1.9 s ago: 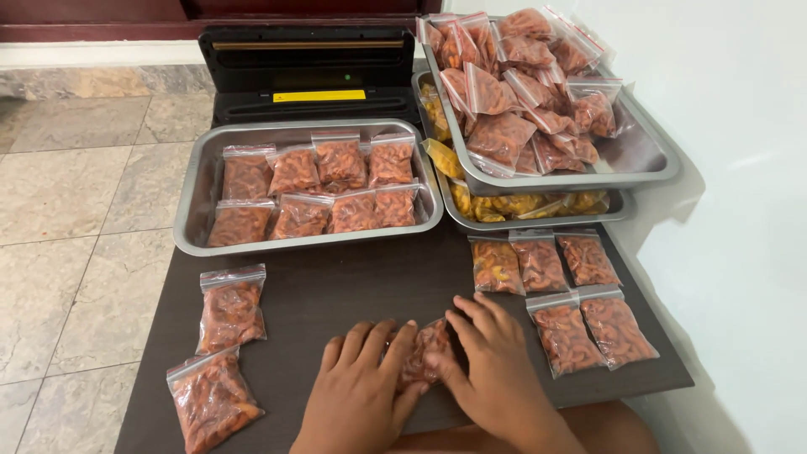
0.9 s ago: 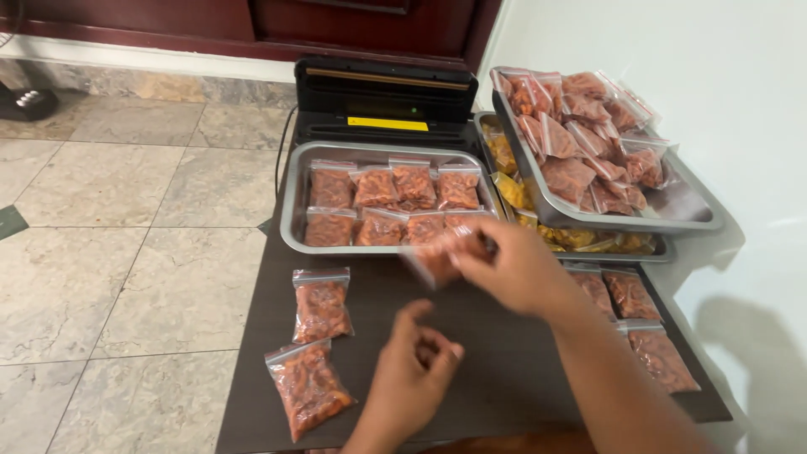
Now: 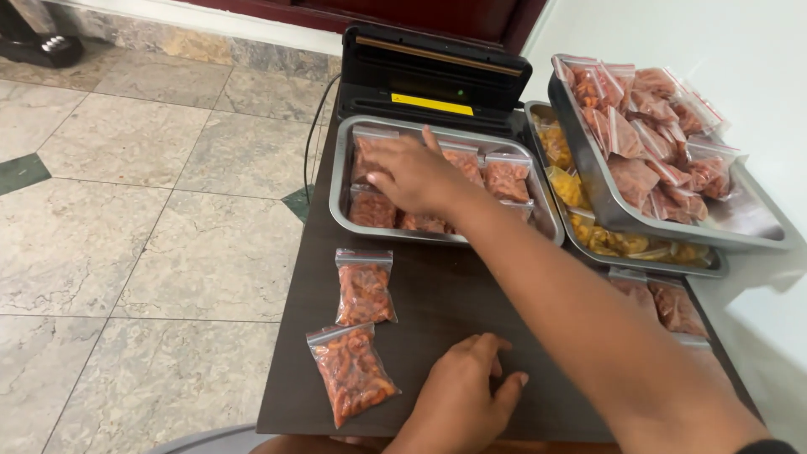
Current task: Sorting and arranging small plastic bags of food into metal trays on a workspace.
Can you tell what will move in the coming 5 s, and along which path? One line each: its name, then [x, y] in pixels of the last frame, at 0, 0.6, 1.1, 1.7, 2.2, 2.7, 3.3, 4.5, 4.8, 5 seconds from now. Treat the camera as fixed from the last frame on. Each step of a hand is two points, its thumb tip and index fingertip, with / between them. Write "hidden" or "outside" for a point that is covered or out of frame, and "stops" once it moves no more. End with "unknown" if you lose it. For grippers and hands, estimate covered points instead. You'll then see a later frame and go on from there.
small zip bag of red-orange snacks: [364, 289] [494, 290] [544, 340] [497, 370] [519, 369] [532, 359] [563, 405] [540, 347] [533, 352] [527, 355]
left hand: [520, 380]/[508, 353] [530, 419]/[512, 403] [496, 387]/[483, 392] [477, 367]/[473, 357] [542, 406]/[526, 351] [560, 389]/[548, 361] [555, 420]/[555, 362] [522, 383]/[524, 334] [513, 378]/[510, 343] [502, 369]/[484, 323]
right hand: [372, 177]/[365, 161] [482, 311]/[505, 318] [563, 366]/[564, 365] [552, 362]/[544, 370] [535, 365]/[544, 358] [574, 368]/[582, 334] [602, 388]/[593, 348] [557, 364]/[546, 348] [545, 391]/[538, 357] [535, 417]/[523, 379]

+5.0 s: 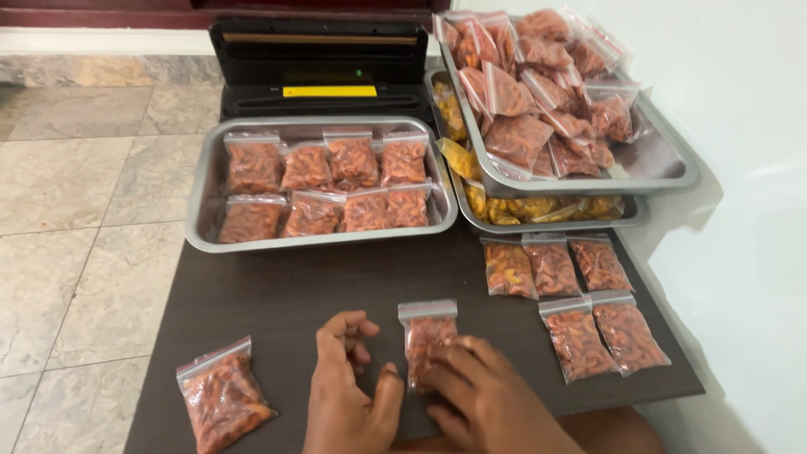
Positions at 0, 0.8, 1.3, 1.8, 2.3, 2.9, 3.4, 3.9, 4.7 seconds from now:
small zip bag of red-orange snacks: [430, 343] [434, 207] [407, 202] stops
small zip bag of red-orange snacks: [223, 395] [223, 395] [223, 395] [303, 379] [408, 354] [399, 360] [407, 363] [426, 346] [402, 352]
left hand: [386, 368]/[366, 321] [359, 377]/[328, 314] [345, 387]/[343, 339] [335, 399]/[276, 364] [408, 387]/[405, 328] [363, 363]/[355, 328] [373, 380]/[390, 358] [418, 410]/[425, 381] [330, 407]/[316, 405]
right hand: [430, 410]/[417, 372] [444, 221]/[431, 205] [382, 223]/[388, 183] [404, 408]/[391, 370] [425, 394]/[430, 352] [390, 441]/[397, 347] [408, 417]/[415, 342] [458, 375]/[449, 340] [395, 442]/[413, 338]

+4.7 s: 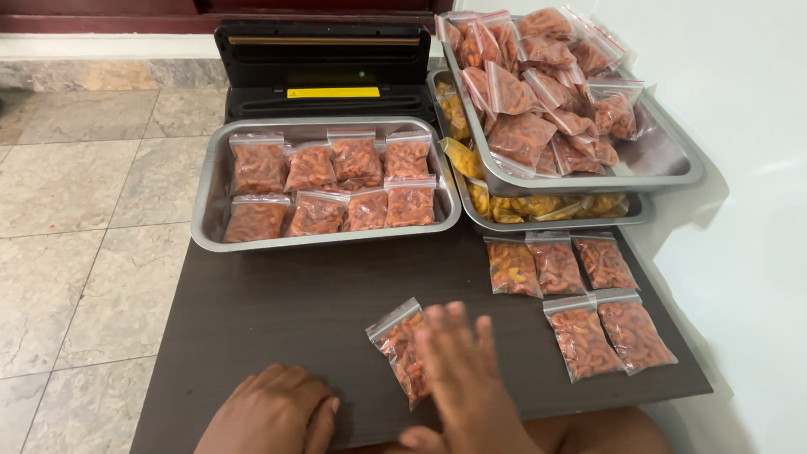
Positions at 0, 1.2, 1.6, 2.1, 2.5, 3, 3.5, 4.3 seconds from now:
small zip bag of red-orange snacks: [406, 351] [414, 358] [424, 335] [421, 339] [424, 356] [433, 346] [358, 310] [261, 199]
left hand: [335, 407]/[320, 405] [406, 372]/[394, 308] [380, 344]/[346, 291] [275, 322]/[246, 285] [324, 336]/[318, 308] [434, 404]/[445, 364] [335, 316]/[338, 326] [302, 228]/[286, 217]
right hand: [400, 440]/[417, 337] [423, 380]/[443, 356] [449, 359]/[446, 321] [398, 400]/[421, 315] [407, 407]/[423, 322] [464, 372]/[470, 292] [443, 380]/[433, 327] [445, 383]/[433, 329]

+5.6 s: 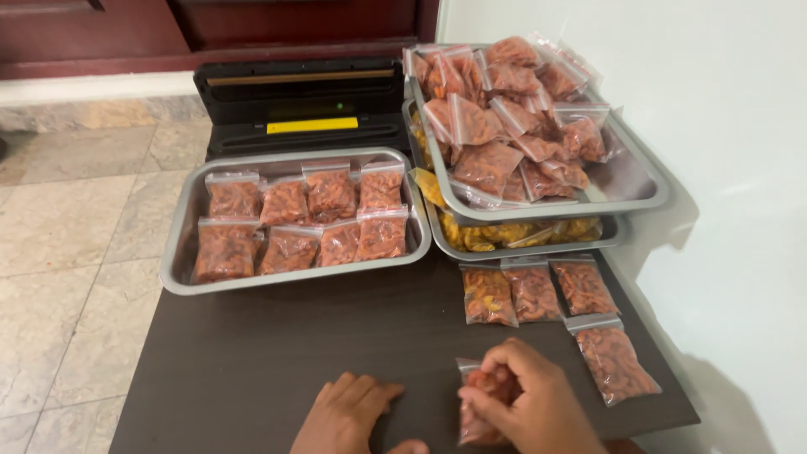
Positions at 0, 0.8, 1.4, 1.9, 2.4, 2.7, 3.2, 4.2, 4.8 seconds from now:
small zip bag of red-orange snacks: [485, 401] [394, 385] [422, 419] [417, 413] [424, 423] [412, 420] [400, 387] [392, 417] [390, 413]
left hand: [416, 439]/[402, 388] [371, 413]/[400, 392] [425, 445]/[392, 447] [402, 415]/[393, 382] [422, 436]/[412, 423] [389, 414]/[390, 425] [411, 408]/[408, 403] [362, 415]/[355, 428] [350, 411]/[343, 425]
right hand: [466, 391]/[487, 380] [429, 401]/[438, 340] [432, 417]/[434, 371] [445, 430]/[429, 360] [429, 424]/[428, 382] [446, 405]/[446, 391] [421, 419]/[417, 396] [397, 440]/[402, 411] [384, 449]/[392, 439]

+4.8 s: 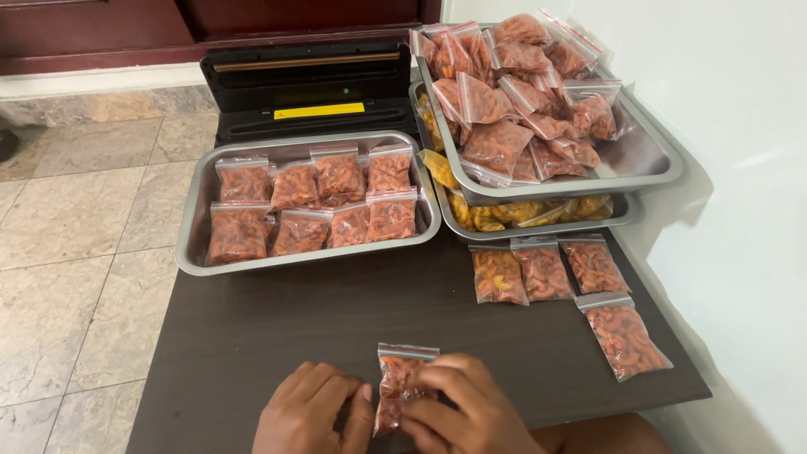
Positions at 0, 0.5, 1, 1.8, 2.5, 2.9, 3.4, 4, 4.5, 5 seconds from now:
small zip bag of red-orange snacks: [403, 387] [397, 377] [398, 396] [351, 343] [304, 220] [309, 227] [310, 228] [298, 230] stops
small zip bag of red-orange snacks: [624, 337] [624, 337] [624, 337] [624, 337] [624, 337] [624, 337] [624, 337] [607, 324] [502, 352] [411, 369]
left hand: [364, 385]/[358, 399] [370, 405]/[355, 413] [384, 414]/[364, 431] [351, 353]/[359, 355] [297, 222]/[282, 242] [280, 216]/[280, 217] [288, 228]/[290, 240] [401, 366]/[391, 337] [422, 382]/[408, 342] [415, 371]/[414, 360]
right hand: [400, 420]/[406, 411] [386, 441]/[376, 416] [404, 439]/[409, 426] [409, 419]/[393, 401] [404, 420]/[386, 396] [400, 420]/[384, 396] [397, 423]/[387, 398] [583, 334]/[595, 296] [511, 392]/[508, 356] [414, 407]/[441, 381]

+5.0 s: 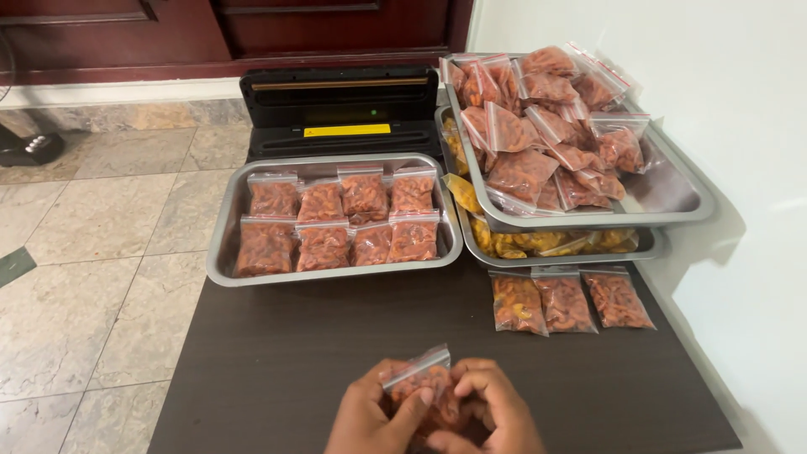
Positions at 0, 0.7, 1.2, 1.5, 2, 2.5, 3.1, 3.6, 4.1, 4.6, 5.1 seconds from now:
small zip bag of red-orange snacks: [426, 391] [435, 387] [450, 401] [454, 406] [465, 405] [437, 377] [425, 392] [424, 397] [408, 405] [454, 417] [430, 398]
left hand: [430, 393]/[429, 382] [429, 392]/[430, 378] [434, 418]/[436, 405] [429, 420]/[418, 422] [407, 410]/[420, 406] [382, 382]/[387, 389] [404, 427]/[387, 433] [390, 428]/[376, 439] [382, 423]/[370, 435] [452, 453]/[435, 377] [423, 416]/[430, 401]
right hand: [427, 430]/[456, 406] [456, 409]/[465, 359] [464, 413]/[466, 363] [459, 422]/[449, 374] [477, 414]/[475, 380] [453, 449]/[477, 356] [430, 441]/[422, 379] [426, 425]/[425, 370] outside/[396, 413] [471, 416]/[461, 381] [514, 378]/[511, 356]

